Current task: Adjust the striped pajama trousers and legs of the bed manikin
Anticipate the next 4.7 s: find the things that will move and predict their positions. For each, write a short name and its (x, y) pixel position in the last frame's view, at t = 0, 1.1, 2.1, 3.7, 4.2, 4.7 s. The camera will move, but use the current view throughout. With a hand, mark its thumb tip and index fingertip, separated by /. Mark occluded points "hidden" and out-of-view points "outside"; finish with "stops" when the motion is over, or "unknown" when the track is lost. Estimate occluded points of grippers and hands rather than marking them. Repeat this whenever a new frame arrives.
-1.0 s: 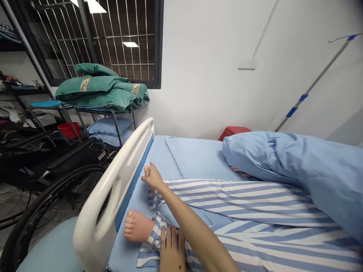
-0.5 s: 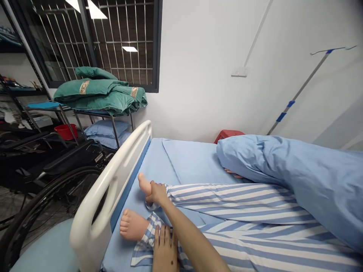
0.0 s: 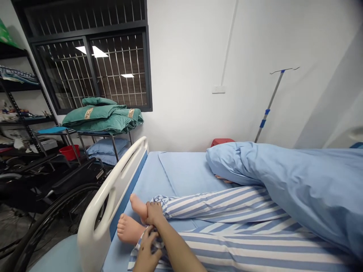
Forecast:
striped pajama trousers: (238, 227) (246, 231) (247, 231) (236, 236) (241, 237) (239, 240)
left hand: (153, 251)/(158, 234) (159, 257)/(154, 230) (163, 264)/(155, 229) (156, 266)/(157, 237) (156, 261)/(157, 237) (157, 257)/(155, 231)

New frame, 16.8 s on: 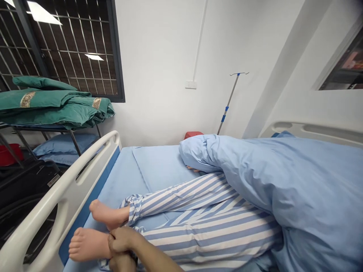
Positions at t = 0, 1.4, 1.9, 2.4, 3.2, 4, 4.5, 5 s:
manikin's left foot: (89, 245) (86, 254) (85, 268) (94, 246) stops
striped pajama trousers: (204, 219) (209, 218) (204, 211) stops
right hand: (100, 222)/(101, 222) (113, 260)/(111, 245) (101, 251)/(106, 230) (107, 232)/(110, 209) (106, 232)/(115, 212) stops

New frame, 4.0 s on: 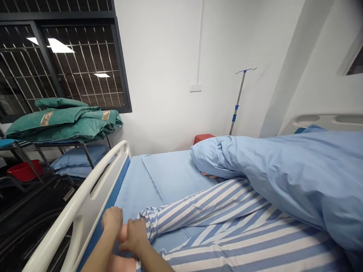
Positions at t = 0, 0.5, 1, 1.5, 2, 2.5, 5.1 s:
left hand: (118, 211)/(119, 215) (113, 217)/(116, 216) (112, 217)/(114, 219) (118, 215)/(121, 217) (110, 223)/(113, 218) (113, 220)/(114, 222) (112, 214)/(112, 224)

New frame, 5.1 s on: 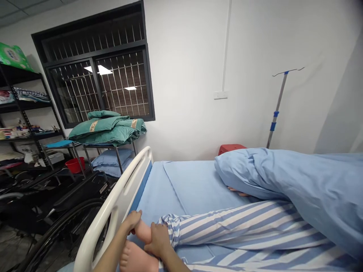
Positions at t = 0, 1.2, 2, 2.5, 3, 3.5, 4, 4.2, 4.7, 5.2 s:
left hand: (139, 210)/(138, 219) (127, 236)/(131, 230) (135, 237)/(134, 241) (126, 237)/(128, 247) (126, 243)/(127, 245) (138, 240)/(135, 245) (133, 237)/(130, 242) (127, 245)/(127, 242) (132, 236)/(131, 242) (137, 236)/(135, 240)
right hand: (147, 248)/(152, 232) (139, 271)/(139, 246) outside/(142, 256) outside/(142, 258) outside/(142, 258) stops

